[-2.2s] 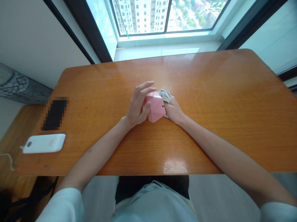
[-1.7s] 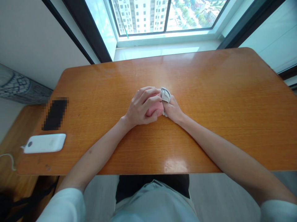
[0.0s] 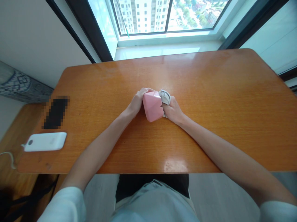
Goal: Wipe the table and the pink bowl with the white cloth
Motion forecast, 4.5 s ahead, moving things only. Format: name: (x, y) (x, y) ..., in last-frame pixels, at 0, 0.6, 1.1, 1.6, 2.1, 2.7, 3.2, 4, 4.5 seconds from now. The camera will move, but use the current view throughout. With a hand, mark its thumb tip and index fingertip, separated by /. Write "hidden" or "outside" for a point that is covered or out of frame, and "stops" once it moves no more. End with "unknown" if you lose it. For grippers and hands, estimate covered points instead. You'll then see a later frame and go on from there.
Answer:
left hand: (149, 87)/(155, 96) (143, 85)/(149, 92) (158, 114)/(163, 105) (160, 111)/(166, 103) (154, 94)/(161, 95) (147, 80)/(156, 95) (142, 76)/(152, 98) (162, 116)/(162, 108) (160, 104)/(164, 100)

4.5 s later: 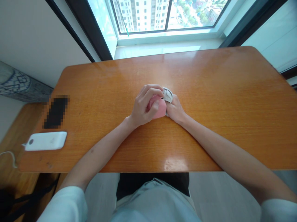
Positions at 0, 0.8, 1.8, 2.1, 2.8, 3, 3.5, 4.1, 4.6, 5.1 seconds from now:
left hand: (161, 103)/(164, 99) (153, 85)/(156, 94) (158, 116)/(164, 102) (163, 116)/(166, 101) (160, 101)/(161, 93) (155, 93)/(157, 91) (150, 87)/(156, 93) (145, 84)/(151, 96) (142, 85)/(145, 86) (153, 114)/(160, 103)

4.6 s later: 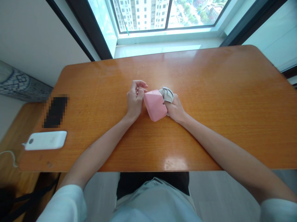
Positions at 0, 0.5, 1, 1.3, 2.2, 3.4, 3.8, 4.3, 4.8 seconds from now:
pink faceted bowl: (155, 105) (157, 107) (160, 98) (160, 98) (160, 99) (156, 97) (159, 98) (156, 96) (156, 97)
white cloth: (167, 95) (168, 94) (174, 90) (174, 90) (173, 91) (171, 92) (173, 90) (171, 93) (170, 94)
left hand: (142, 84)/(145, 85) (153, 114)/(160, 102) (161, 117)/(163, 89) (158, 118)/(160, 86) (161, 119)/(159, 83) (161, 111)/(154, 80) (166, 116)/(161, 81) (163, 112)/(155, 79) (163, 112)/(155, 80)
right hand: (157, 98)/(158, 103) (157, 97)/(159, 102) (163, 91)/(163, 94) (163, 92)/(164, 94) (163, 89)/(162, 94) (161, 91)/(158, 97) (163, 87)/(162, 94) (156, 97)/(156, 96) (157, 96)/(161, 100)

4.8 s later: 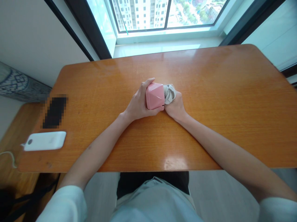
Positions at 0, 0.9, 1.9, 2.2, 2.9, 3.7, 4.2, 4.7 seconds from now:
left hand: (162, 112)/(154, 79) (163, 112)/(153, 81) (162, 109)/(152, 77) (159, 119)/(160, 85) (159, 114)/(152, 76) (160, 115)/(153, 78) (158, 109)/(153, 78) (160, 112)/(153, 78)
right hand: (156, 95)/(160, 99) (159, 95)/(160, 103) (156, 94)/(155, 96) (158, 91)/(155, 92) (156, 96)/(154, 96) (157, 96)/(155, 95) (157, 98)/(157, 101) (157, 96)/(155, 96)

